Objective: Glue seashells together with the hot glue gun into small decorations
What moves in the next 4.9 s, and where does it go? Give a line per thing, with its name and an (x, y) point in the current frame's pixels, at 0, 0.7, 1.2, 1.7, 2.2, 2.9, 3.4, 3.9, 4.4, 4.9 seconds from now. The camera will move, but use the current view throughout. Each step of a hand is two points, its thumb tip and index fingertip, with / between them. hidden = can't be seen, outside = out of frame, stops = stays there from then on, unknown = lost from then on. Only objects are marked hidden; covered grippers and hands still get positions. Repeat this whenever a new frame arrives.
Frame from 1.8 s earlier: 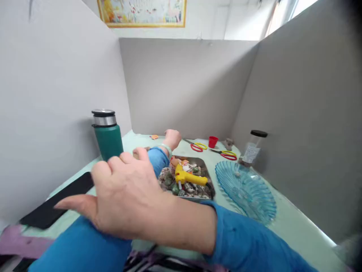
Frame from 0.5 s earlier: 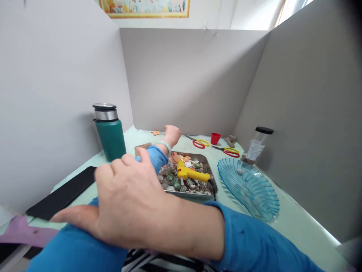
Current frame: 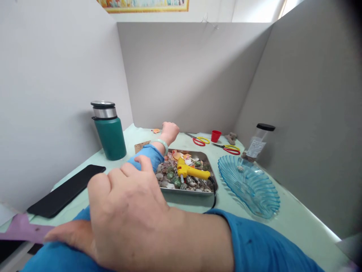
yellow hot glue gun: (189, 171) (184, 171) (198, 146) (202, 144) (203, 145) (204, 145) (206, 143) stops
orange seashell with red piece: (180, 156) (180, 156) (180, 156) (180, 156) (180, 156) (180, 156) (186, 155) (190, 159) stops
left hand: (174, 131)/(175, 132) (171, 141)/(169, 140) (162, 144)/(164, 145) (173, 161)/(173, 162) (169, 153)/(168, 155) (177, 153)/(172, 152) (187, 150)/(182, 151) (195, 156)/(193, 157) (191, 157)/(192, 155) (191, 153)/(189, 154)
right hand: (39, 229)/(101, 195) (196, 175)/(201, 174) (201, 160)/(200, 162) (193, 153)/(193, 150) (195, 154)/(194, 151) (195, 154)/(195, 151) (197, 151)/(197, 150) (197, 151)/(197, 154) (196, 153)/(196, 149) (196, 152)/(197, 147)

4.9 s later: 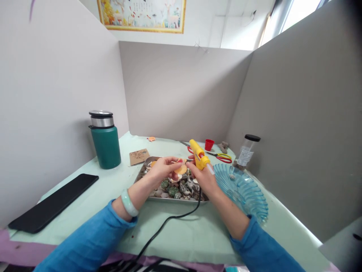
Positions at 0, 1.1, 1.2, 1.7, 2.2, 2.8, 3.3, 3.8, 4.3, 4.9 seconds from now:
yellow hot glue gun: (199, 154) (198, 157) (200, 157) (197, 160) (196, 161) (191, 162) stops
orange seashell with red piece: (181, 168) (174, 159) (173, 156) (172, 157) (173, 158) stops
left hand: (184, 163)/(183, 164) (177, 156)/(176, 155) (175, 155)/(174, 152) (174, 154)/(171, 153) (174, 155)/(173, 154) (176, 155)/(171, 155) stops
right hand: (189, 162)/(190, 158) (191, 163)/(186, 163) (192, 164)/(188, 164) (189, 167)/(189, 170) (187, 168)/(188, 169) stops

